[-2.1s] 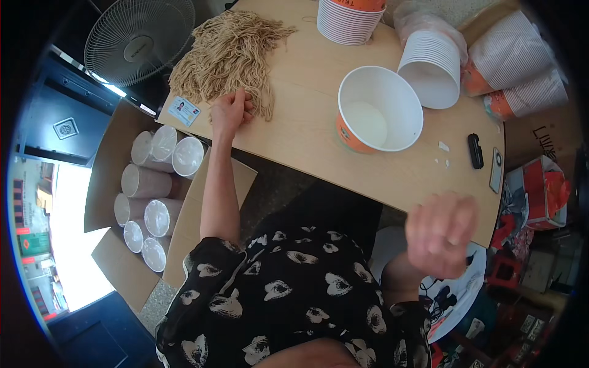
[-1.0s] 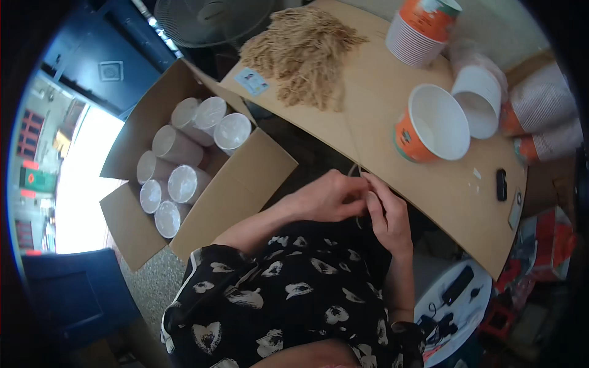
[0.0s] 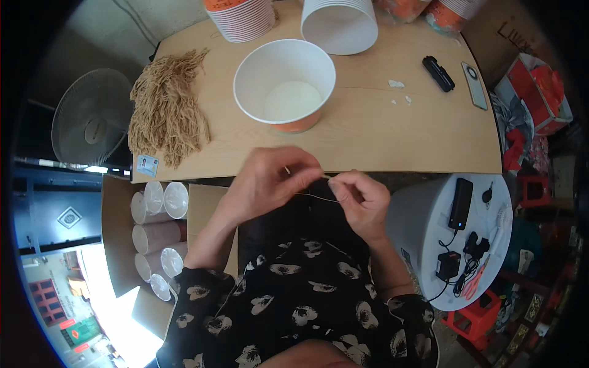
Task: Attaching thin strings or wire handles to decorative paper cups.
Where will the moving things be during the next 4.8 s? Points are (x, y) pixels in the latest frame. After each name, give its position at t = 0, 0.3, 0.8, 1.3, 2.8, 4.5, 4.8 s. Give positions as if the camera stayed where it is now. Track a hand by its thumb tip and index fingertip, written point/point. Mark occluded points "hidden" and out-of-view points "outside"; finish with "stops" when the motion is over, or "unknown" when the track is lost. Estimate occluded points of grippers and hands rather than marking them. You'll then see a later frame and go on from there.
orange printed paper cup: (285, 86) (277, 77) (272, 90) (273, 89) (278, 83) (248, 105) (248, 105)
thin tan string: (322, 195) (342, 178) (321, 173) (324, 170) (334, 137) (319, 90) (322, 100)
left hand: (315, 176)/(312, 167) (311, 110)/(310, 102) (269, 116)/(269, 109) (279, 123)/(276, 116) (313, 103)/(316, 100) (301, 92)/(313, 96) (300, 99)/(310, 97)
right hand: (333, 183)/(335, 183) (348, 132)/(348, 128) (307, 115)/(307, 110) (309, 119)/(314, 119) (332, 112)/(333, 104) (327, 86)/(327, 82) (333, 98)/(333, 98)

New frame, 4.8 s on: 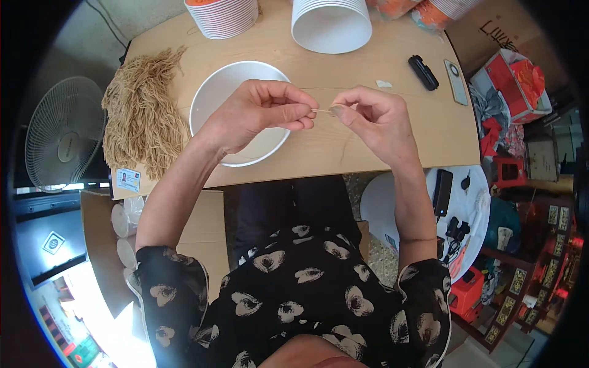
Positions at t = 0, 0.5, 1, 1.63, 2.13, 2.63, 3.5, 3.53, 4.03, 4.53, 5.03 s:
thin tan string: (326, 111) (332, 104) (327, 104) (331, 94) (328, 113) (322, 107) (323, 117) (325, 114) (329, 110) (326, 128) (334, 107)
left hand: (305, 111)/(314, 108) (315, 116)/(322, 102) (317, 109)/(321, 96) (314, 105)/(314, 106) (312, 97)/(313, 101) (311, 100)/(315, 101) (323, 104)/(324, 99) (323, 105)/(323, 98) (320, 123)/(323, 118) (316, 104)/(320, 111) (318, 113)/(321, 108)
right hand: (337, 109)/(336, 108) (340, 106)/(335, 104) (326, 101)/(322, 103) (343, 76)/(330, 74) (343, 88)/(344, 82) (318, 126)/(309, 102) (335, 110)/(336, 103) (334, 109)/(335, 102) (348, 103)/(351, 100) (336, 128)/(331, 126) (336, 122)/(345, 86)

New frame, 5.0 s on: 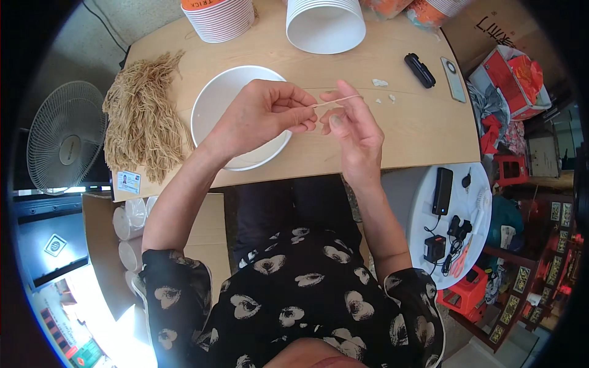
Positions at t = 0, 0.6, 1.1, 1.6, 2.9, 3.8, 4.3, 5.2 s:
thin tan string: (327, 105) (327, 123) (325, 121) (323, 125) (310, 117) (305, 117) (305, 111) (308, 132)
left hand: (311, 111)/(314, 107) (312, 112)/(315, 111) (309, 118)/(311, 119) (298, 125)/(300, 126) (293, 122)/(297, 120) (297, 114)/(300, 116) stops
right hand: (329, 119)/(337, 84) (331, 114)/(333, 110) (336, 112)/(335, 113) (336, 118)/(332, 125) (321, 95)/(314, 93) (311, 121)/(316, 117) (308, 117)/(312, 112) (329, 109)/(326, 96)

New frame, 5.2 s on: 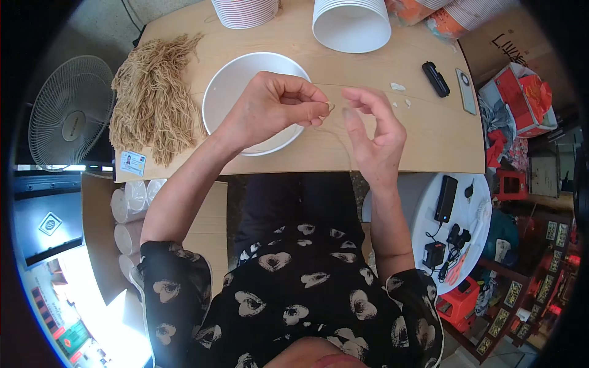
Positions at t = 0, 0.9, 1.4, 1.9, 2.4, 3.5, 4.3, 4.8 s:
orange printed paper cup: (256, 104) (256, 104) (256, 104) (256, 104) (256, 104) (256, 104) (277, 105) (260, 103)
thin tan string: (331, 127) (328, 121) (329, 123) (335, 127) (335, 123) (356, 132) (381, 178) (264, 180)
left hand: (323, 110)/(325, 107) (318, 110)/(320, 103) (322, 110)/(324, 105) (319, 122)/(327, 115) (320, 115)/(329, 111) (327, 140)/(325, 137) (235, 91)/(237, 70) (288, 65)/(315, 45)
right hand: (355, 106)/(353, 93) (334, 110)/(332, 107) (334, 107)/(334, 108) (364, 97)/(359, 97) (342, 121)/(340, 118) (380, 133)/(370, 138) (442, 176)/(418, 177) (327, 203)/(315, 206)

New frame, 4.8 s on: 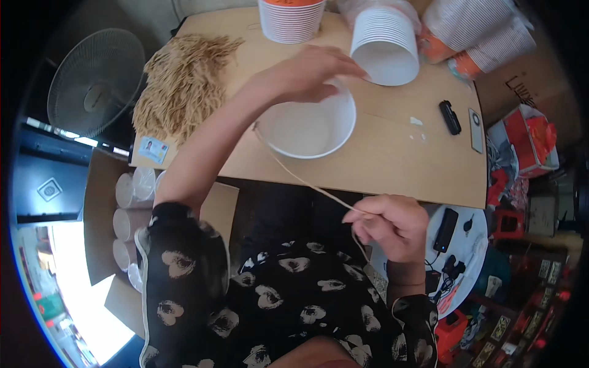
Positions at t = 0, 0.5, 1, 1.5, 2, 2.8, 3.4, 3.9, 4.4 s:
orange printed paper cup: (306, 116) (302, 116) (303, 103) (303, 103) (303, 103) (339, 108) (324, 106) stops
thin tan string: (311, 185) (354, 159) (293, 150) (286, 137) (287, 134) (301, 71) stops
light blue photo ID card: (153, 149) (153, 149) (153, 149) (153, 149) (153, 149) (153, 149) (167, 148) (159, 150) (161, 149)
left hand: (333, 87)/(361, 74) (302, 73)/(322, 64) (326, 209)/(336, 192) (324, 207)/(333, 178) (306, 200)/(309, 193) (231, 161)/(227, 156) (197, 163)/(181, 151) (179, 161)/(169, 150) (179, 155)/(154, 146)
right hand: (361, 215)/(350, 216) (394, 198)/(375, 202) (351, 199)/(340, 205) (352, 198)/(346, 203) (330, 195)/(325, 183) (331, 141)/(333, 132) (318, 137)/(321, 127) stops

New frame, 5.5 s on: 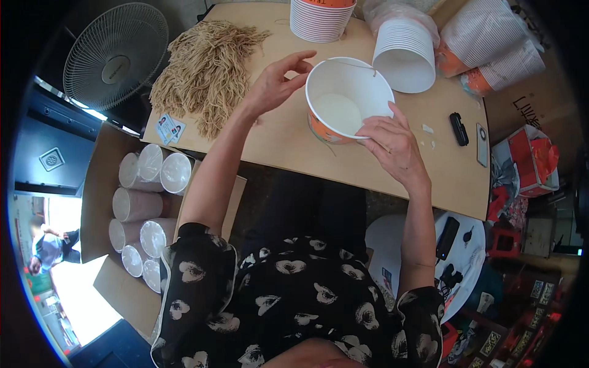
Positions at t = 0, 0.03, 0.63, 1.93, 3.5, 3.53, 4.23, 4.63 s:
orange printed paper cup: (348, 101) (348, 101) (351, 103) (347, 93) (339, 99) (339, 99) (333, 104) (349, 93)
thin tan string: (329, 61) (329, 61) (337, 61) (332, 86) (339, 112) (337, 113) (323, 75) (334, 64)
left hand: (313, 78)/(315, 51) (312, 79)/(316, 53) (309, 56)/(310, 63) (281, 79)/(282, 65) (321, 160)/(322, 153) (320, 159)/(320, 154) (293, 85)/(291, 80) (313, 117)/(311, 111)
right hand: (368, 140)/(364, 132) (367, 141)/(363, 133) (367, 143)/(363, 136) (343, 130)/(344, 118) (334, 157)/(336, 157) (337, 155)/(339, 155) (344, 135)/(345, 124) (379, 114)/(377, 108)

